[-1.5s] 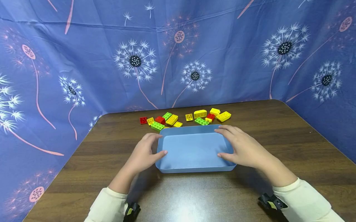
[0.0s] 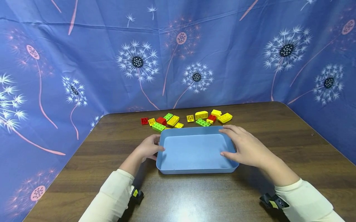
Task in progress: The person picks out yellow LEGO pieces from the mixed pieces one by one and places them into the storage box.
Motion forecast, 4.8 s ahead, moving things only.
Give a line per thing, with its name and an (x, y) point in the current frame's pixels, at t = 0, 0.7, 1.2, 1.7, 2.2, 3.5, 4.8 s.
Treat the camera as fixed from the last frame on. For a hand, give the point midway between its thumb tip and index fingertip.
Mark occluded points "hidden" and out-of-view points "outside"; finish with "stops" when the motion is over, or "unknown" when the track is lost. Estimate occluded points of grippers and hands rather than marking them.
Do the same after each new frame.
right hand: (224, 143) (226, 142) (229, 140) (234, 136) (237, 133) (235, 117) (231, 118)

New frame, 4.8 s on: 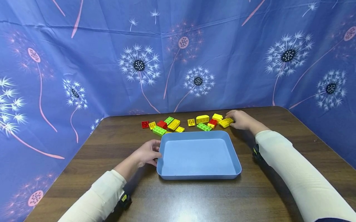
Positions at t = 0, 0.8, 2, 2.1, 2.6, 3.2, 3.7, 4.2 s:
flat yellow 2x4 LEGO plate: (226, 123) (227, 123) (230, 120) (230, 120) (221, 120) (206, 121) (192, 129) (182, 141)
right hand: (233, 122) (234, 124) (237, 121) (236, 121) (228, 120) (212, 124) (199, 131) (188, 143)

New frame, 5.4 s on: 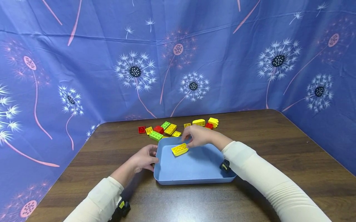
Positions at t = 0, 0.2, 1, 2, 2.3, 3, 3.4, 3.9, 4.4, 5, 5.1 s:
yellow 2x2 LEGO brick: (214, 122) (214, 122) (214, 122) (214, 122) (214, 122) (215, 123) (219, 127) (220, 127) (218, 127) (208, 131) (207, 133)
right hand: (188, 146) (189, 144) (197, 130) (211, 117) (214, 120) (217, 125) (221, 128) (223, 128) (220, 128) (210, 134) (209, 135)

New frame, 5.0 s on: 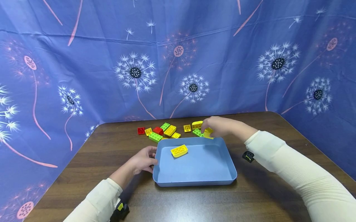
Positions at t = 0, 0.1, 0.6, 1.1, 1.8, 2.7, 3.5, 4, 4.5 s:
yellow 2x2 LEGO brick: (208, 133) (206, 135) (202, 147) (201, 158) stops
right hand: (210, 135) (208, 137) (204, 150) (203, 163) (202, 167) (201, 164) (203, 148) (201, 133) (198, 125)

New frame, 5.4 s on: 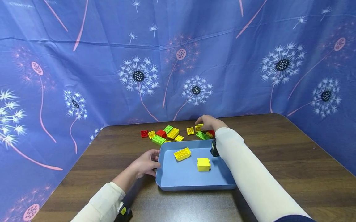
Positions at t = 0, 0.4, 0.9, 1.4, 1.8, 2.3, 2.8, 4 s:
long rounded yellow LEGO brick: (200, 128) (201, 128) (202, 129) (204, 127) (203, 126) (202, 126) (201, 133) (203, 152)
right hand: (203, 128) (206, 128) (208, 128) (209, 125) (207, 124) (206, 124) (204, 131) (207, 150)

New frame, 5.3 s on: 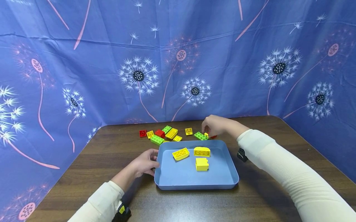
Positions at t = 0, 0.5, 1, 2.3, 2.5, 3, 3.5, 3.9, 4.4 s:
small yellow LEGO piece: (206, 134) (206, 134) (206, 134) (209, 135) (209, 135) (211, 133) (213, 132) (209, 134) (202, 141)
red LEGO brick: (214, 136) (214, 136) (214, 136) (218, 135) stops
right hand: (210, 135) (210, 129) (207, 132) (212, 137) (213, 136) (215, 134) (214, 133) (212, 136) (205, 144)

